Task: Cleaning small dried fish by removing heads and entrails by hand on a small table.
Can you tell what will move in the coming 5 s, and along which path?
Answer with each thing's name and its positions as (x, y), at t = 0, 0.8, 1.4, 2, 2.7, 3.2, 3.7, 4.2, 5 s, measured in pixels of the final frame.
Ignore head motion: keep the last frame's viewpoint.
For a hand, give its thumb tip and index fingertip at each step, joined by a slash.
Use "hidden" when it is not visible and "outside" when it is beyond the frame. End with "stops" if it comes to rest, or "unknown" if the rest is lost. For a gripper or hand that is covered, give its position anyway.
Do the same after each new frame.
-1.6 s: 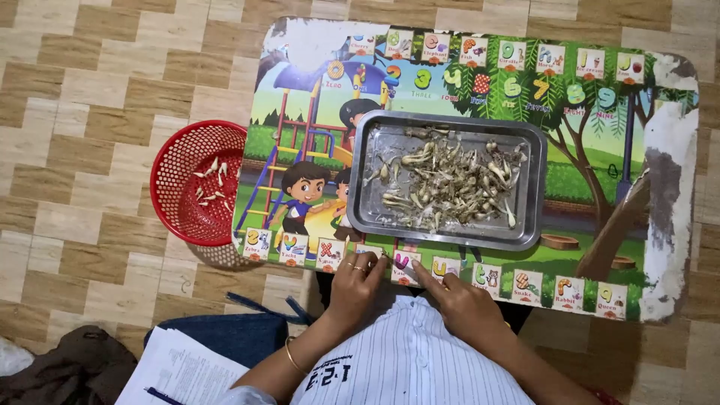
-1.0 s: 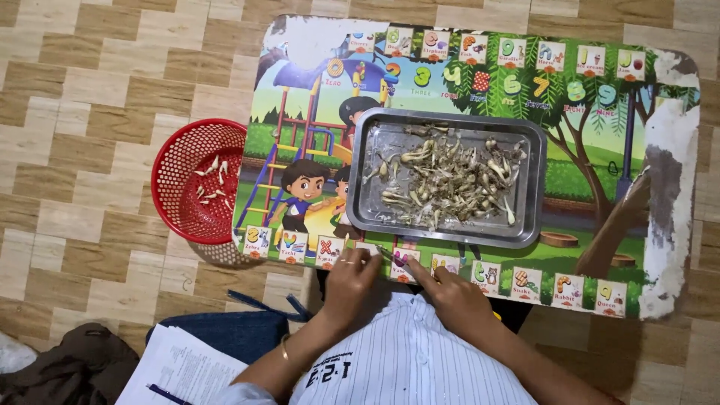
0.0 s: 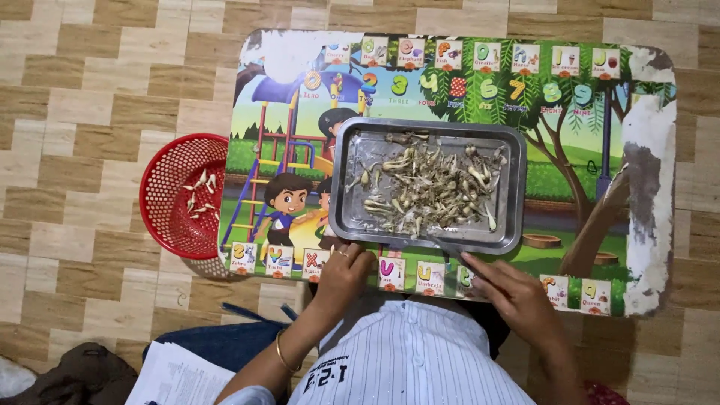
yellow-handled knife: (472, 264) (482, 234) (432, 221) (432, 224) (427, 218) (430, 225) (434, 223) (436, 226) (447, 209)
left hand: (372, 264)/(371, 257) (399, 214)/(392, 214) (415, 226)/(418, 220) (418, 227)/(420, 225) (420, 230)/(416, 235) (419, 232)/(423, 222) (417, 229)/(422, 214) (416, 235)/(424, 221) (410, 232)/(419, 224)
right hand: (479, 284)/(467, 254) (472, 228)/(478, 250) (438, 239)/(430, 201) (445, 234)/(437, 198) (438, 237)/(430, 211) (444, 240)/(432, 206) (449, 236)/(432, 218) (446, 239)/(430, 215) (456, 225)/(442, 196)

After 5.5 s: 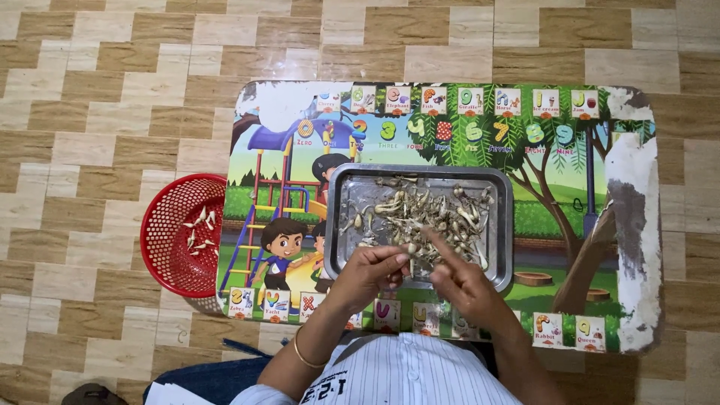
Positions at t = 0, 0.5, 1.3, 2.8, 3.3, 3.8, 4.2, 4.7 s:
yellow-handled knife: (436, 250) (420, 269) (427, 266) (423, 268) (443, 247) (450, 241) (441, 253) (424, 263)
right hand: (436, 272)/(427, 233) (428, 283)/(414, 247) (440, 272)/(418, 248) (431, 278)/(419, 243) (452, 261)/(443, 232) (457, 252)/(450, 226) (445, 266)/(433, 234) (430, 281)/(421, 240)

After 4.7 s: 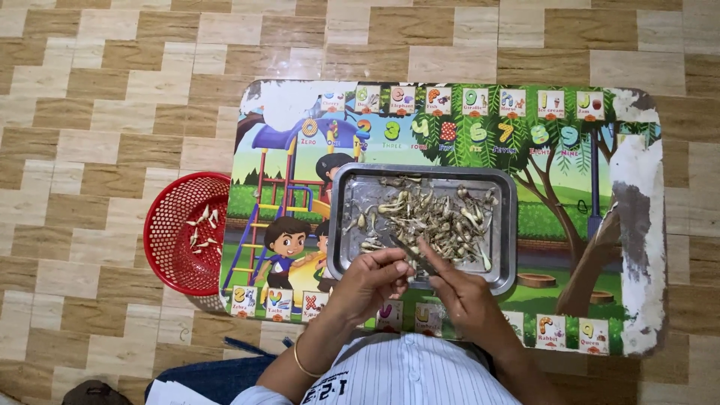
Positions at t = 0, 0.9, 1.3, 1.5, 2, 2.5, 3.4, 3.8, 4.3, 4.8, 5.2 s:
yellow-handled knife: (425, 263) (423, 269) (429, 262) (414, 271) (417, 257) (437, 251) (423, 276) (419, 270) (432, 256) stops
small pale garlic-like bulb: (409, 261) (409, 257) (409, 256) (406, 251) (402, 250) (403, 247) (407, 251) (406, 254) stops
left hand: (402, 266)/(409, 256) (405, 275)/(410, 261) (404, 265)/(410, 251) (398, 265)/(409, 260) (400, 260)/(405, 249) (398, 260)/(403, 242) (401, 266)/(395, 229) (400, 272)/(395, 228) (402, 269)/(392, 229) (399, 268)/(400, 232) (400, 270)/(400, 232)
right hand: (431, 282)/(422, 240) (430, 285)/(420, 248) (434, 281)/(422, 249) (423, 286)/(417, 244) (428, 277)/(416, 243) (442, 265)/(434, 232) (423, 284)/(421, 238) (423, 283)/(414, 245) (435, 267)/(422, 245) (438, 273)/(422, 246) (441, 269)/(422, 243)

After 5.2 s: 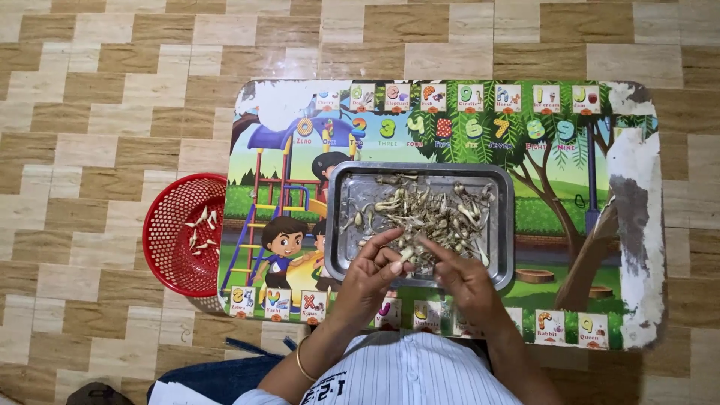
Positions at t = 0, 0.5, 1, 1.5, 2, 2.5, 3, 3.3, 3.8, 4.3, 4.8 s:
yellow-handled knife: (434, 256) (418, 269) (423, 263) (418, 271) (438, 254) (447, 246) (463, 235) (459, 239) (414, 261) stops
small pale garlic-like bulb: (405, 255) (406, 250) (407, 256) (407, 257) (411, 257) (415, 261) (423, 252) (422, 259) (409, 245) stops
left hand: (400, 268)/(399, 230) (395, 273)/(391, 226) (403, 270)/(388, 224) (403, 272)/(391, 225) (406, 268)/(401, 233) (410, 273)/(406, 238) (390, 238)/(408, 232) (413, 263)/(412, 263) (398, 258)/(390, 264) (397, 258)/(395, 264) (399, 264)/(396, 267)
right hand: (441, 266)/(422, 240) (423, 281)/(416, 239) (431, 280)/(420, 248) (426, 281)/(421, 238) (428, 269)/(420, 245) (421, 258)/(416, 252) (434, 247)/(430, 245) (431, 254)/(429, 248) (422, 275)/(424, 231) stops

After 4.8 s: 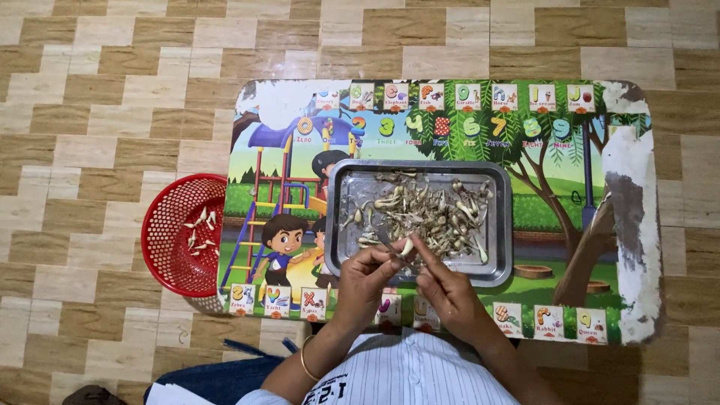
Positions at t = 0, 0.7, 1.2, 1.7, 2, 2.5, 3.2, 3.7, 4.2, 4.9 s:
yellow-handled knife: (414, 267) (419, 259) (429, 250) (402, 266) (423, 256) (421, 250) (411, 255) (410, 255) (427, 253) (428, 262)
left hand: (398, 265)/(395, 268) (397, 263)/(395, 267) (391, 254)/(394, 256) (390, 260)/(385, 265) (389, 259)/(386, 265) (396, 265)/(389, 269) (394, 262)/(393, 265) (396, 263)/(390, 269) (394, 262)/(391, 262) (396, 262)/(395, 247)
right hand: (419, 279)/(416, 234) (420, 271)/(411, 235) (430, 263)/(425, 223) (405, 282)/(406, 243) (424, 263)/(422, 230) (430, 264)/(417, 236) (426, 276)/(413, 245) (424, 277)/(410, 244) (433, 272)/(420, 231) (435, 272)/(419, 243)

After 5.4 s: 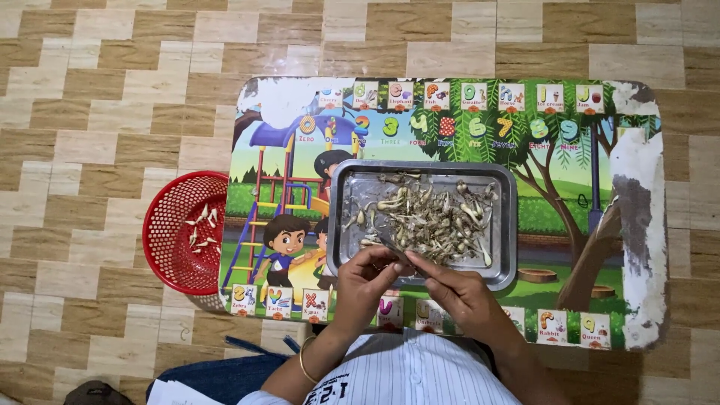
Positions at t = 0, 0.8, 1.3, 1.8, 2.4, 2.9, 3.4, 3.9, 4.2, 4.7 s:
yellow-handled knife: (415, 267) (416, 270) (418, 273) (429, 277) (409, 273) (447, 244) (427, 257) (424, 264) (440, 270) (427, 263)
left hand: (398, 269)/(397, 258) (404, 273)/(396, 238) (399, 266)/(398, 256) (394, 257)/(391, 256) (393, 276)/(404, 257) (396, 262)/(392, 260) (398, 266)/(392, 267) (394, 263)/(391, 263) (388, 259)/(387, 263) (393, 260)/(395, 263)
right hand: (426, 286)/(412, 256) (427, 285)/(409, 258) (428, 283)/(411, 259) (433, 267)/(416, 242) (424, 294)/(405, 263) (447, 253)/(447, 225) (427, 267)/(418, 240) (426, 276)/(415, 238) (444, 268)/(436, 262) (426, 273)/(422, 236)

